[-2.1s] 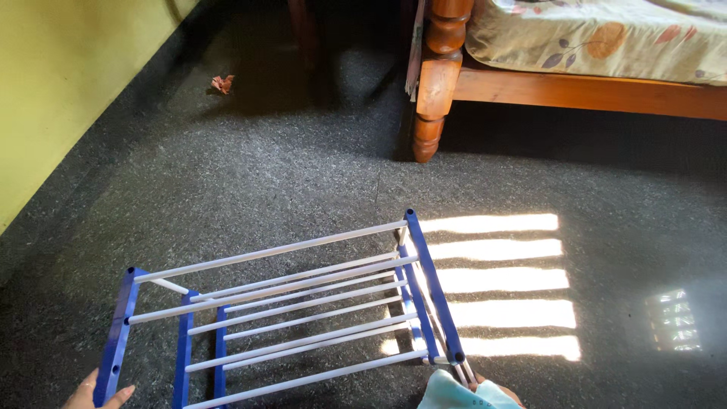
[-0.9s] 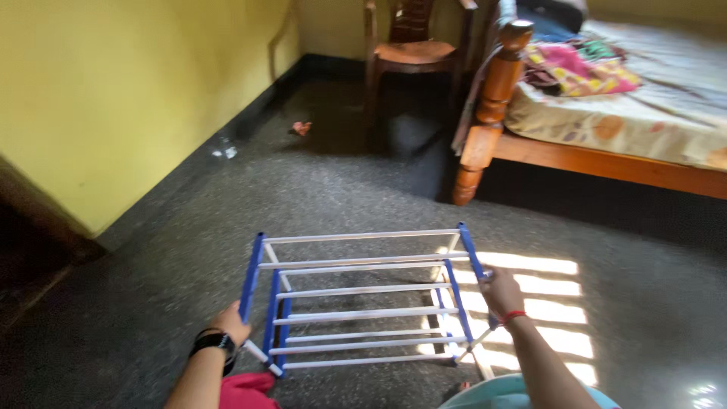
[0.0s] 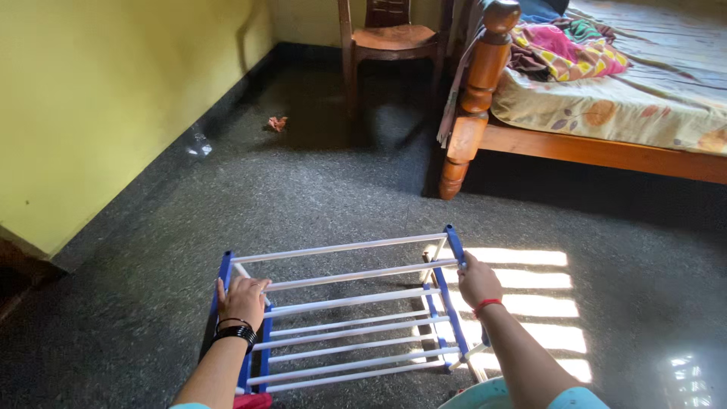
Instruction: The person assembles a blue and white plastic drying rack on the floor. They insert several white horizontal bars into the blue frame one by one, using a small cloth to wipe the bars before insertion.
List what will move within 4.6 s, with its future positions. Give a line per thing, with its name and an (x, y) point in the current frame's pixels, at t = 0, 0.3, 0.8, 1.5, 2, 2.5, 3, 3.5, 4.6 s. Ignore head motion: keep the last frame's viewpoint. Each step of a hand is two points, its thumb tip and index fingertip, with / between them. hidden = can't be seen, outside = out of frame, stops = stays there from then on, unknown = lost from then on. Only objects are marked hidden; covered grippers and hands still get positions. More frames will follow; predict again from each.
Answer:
blue and white plastic rack: (346, 312) (347, 315) (346, 315) (344, 316) (344, 316) (342, 319) (355, 316) (356, 318) (357, 324)
white plastic rod: (358, 274) (354, 277) (349, 274) (351, 276) (349, 277) (349, 280) (328, 286) (322, 343) (434, 297)
left hand: (263, 297)/(267, 281) (254, 293)/(260, 290) (242, 288)/(248, 285) (269, 303)/(266, 292) (267, 301)/(265, 292) (260, 304)/(261, 295) (228, 316)/(229, 308) (217, 348)/(221, 344) (353, 368)/(359, 367)
right hand: (461, 269)/(463, 254) (459, 265)/(463, 248) (456, 264)/(462, 251) (453, 261)/(447, 258) (453, 269)/(445, 258) (451, 273)/(443, 260) (468, 268)/(463, 261) (491, 257)/(494, 247) (475, 268)/(455, 253)

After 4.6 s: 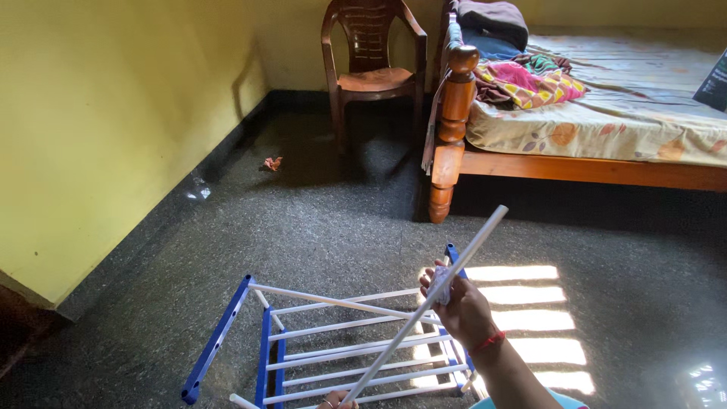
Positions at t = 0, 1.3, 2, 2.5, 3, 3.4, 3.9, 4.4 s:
white plastic rod: (423, 308) (409, 319) (422, 329) (413, 290) (386, 262) (378, 243) (378, 238) (335, 215)
small pale cloth: (440, 284) (485, 262) (485, 267) (409, 300) (365, 351) (358, 348) (365, 345) (356, 362)
left hand: (354, 387)/(359, 387) (311, 392)/(316, 399) unknown
right hand: (454, 275)/(436, 265) (497, 256)/(485, 256) (497, 255)/(485, 250) (418, 289)/(404, 288) (367, 342)/(356, 341) (363, 349)/(358, 334) (374, 339)/(362, 333) (363, 355)/(355, 348)

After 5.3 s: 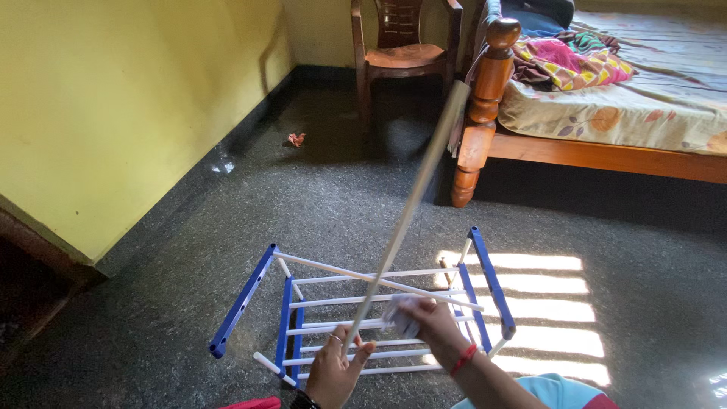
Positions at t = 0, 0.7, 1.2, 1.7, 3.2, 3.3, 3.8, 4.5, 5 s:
white plastic rod: (401, 223) (433, 256) (442, 267) (438, 292) (308, 274) (305, 275) (263, 286) (195, 315) (302, 279)
small pale cloth: (402, 316) (429, 268) (434, 280) (499, 254) (374, 347) (372, 344) (375, 344) (444, 327) (405, 355)
left hand: (367, 344)/(357, 347) (359, 351)/(360, 364) (364, 359)/(366, 377) (331, 362)/(329, 374) (354, 323)/(363, 310) (349, 322)/(361, 315) (303, 305)/(312, 300) (212, 311)/(221, 306) (330, 304)/(337, 297)
right hand: (406, 304)/(399, 301) (443, 271)/(426, 256) (440, 275)/(430, 269) (518, 244)/(503, 245) (373, 352)/(366, 342) (370, 351)/(365, 340) (376, 347)/(375, 338) (442, 331)/(437, 328) (394, 366)/(391, 359)

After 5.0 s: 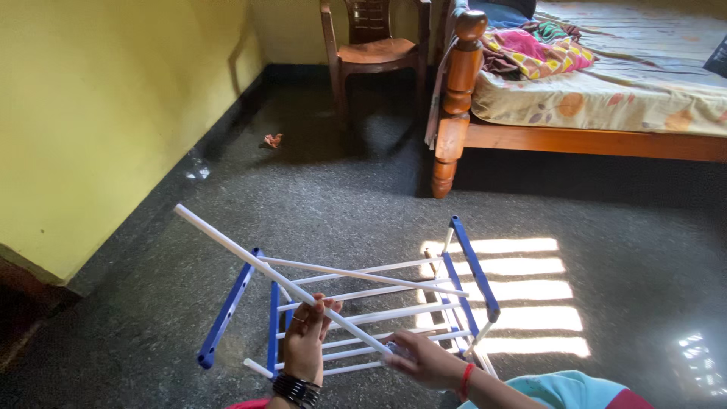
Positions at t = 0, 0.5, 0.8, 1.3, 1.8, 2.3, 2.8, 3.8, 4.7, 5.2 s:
white plastic rod: (287, 284) (555, 216) (527, 262) (500, 348) hidden hidden hidden hidden hidden hidden
white plastic rod: (363, 276) (363, 276) (363, 276) (363, 276) (363, 276) (363, 276) (359, 278) (363, 285) (374, 279) (370, 292)
small pale cloth: (396, 351) (504, 316) (551, 301) (541, 287) (531, 271) (521, 255) hidden hidden hidden hidden
left hand: (318, 306)/(324, 299) (311, 307)/(306, 288) (302, 317)/(295, 302) (304, 336)/(297, 320) (308, 345)/(305, 328) (330, 321)/(328, 306) (242, 325)/(223, 302) (245, 343)/(230, 327) stops
right hand: (387, 363)/(383, 356) (565, 250)/(556, 236) (542, 298)/(546, 294) (501, 355)/(506, 360) (511, 340)/(513, 342) (514, 243)/(513, 242) (429, 294)/(443, 272) (422, 303)/(423, 306) (417, 291)/(416, 288) (412, 301)/(413, 309)

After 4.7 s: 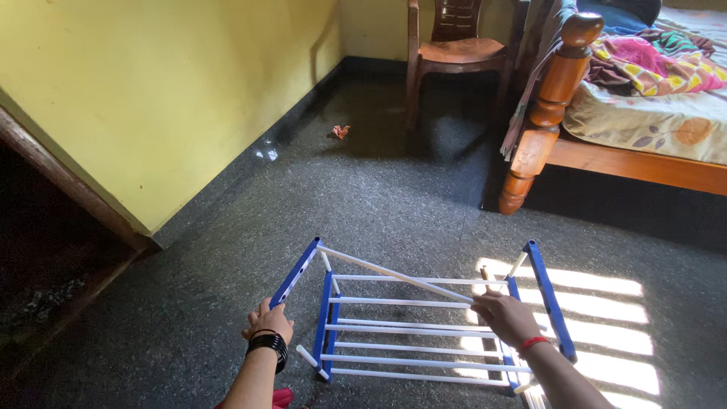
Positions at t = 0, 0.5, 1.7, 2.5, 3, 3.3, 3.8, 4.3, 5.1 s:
white plastic rod: (429, 286) (422, 299) (427, 290) (438, 292) (447, 272) (443, 259) (461, 254) (481, 250) (505, 297)
small pale cloth: hidden hidden hidden hidden hidden (454, 325) (452, 324) (454, 325) (545, 279)
left hand: (289, 324)/(281, 306) (291, 322)/(280, 305) (286, 323)/(277, 304) (290, 322)/(280, 305) (307, 315)/(295, 292) (429, 346)/(437, 342) (445, 366)/(449, 382) (443, 367)/(442, 374) (387, 361)/(383, 363)
right hand: (474, 309)/(474, 306) (468, 319)/(466, 327) (464, 308)/(472, 318) (462, 310)/(465, 306) (480, 304)/(466, 313) (452, 313)/(440, 312) (465, 304)/(441, 306) (465, 314)/(446, 312) (568, 268)/(545, 260)

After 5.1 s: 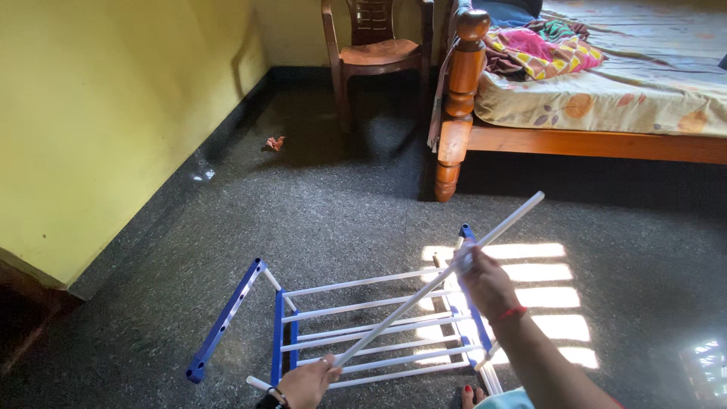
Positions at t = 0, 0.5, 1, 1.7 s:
white plastic rod: (435, 282) (412, 300) (442, 269) (338, 238)
small pale cloth: (463, 259) (516, 235) (454, 253) (380, 334)
left hand: (334, 368)/(332, 371) (307, 370)/(302, 370) (361, 376)/(360, 383) (345, 327)/(351, 311)
right hand: (479, 245)/(461, 241) (537, 228)/(519, 221) (466, 244)/(449, 239) (378, 324)/(370, 324)

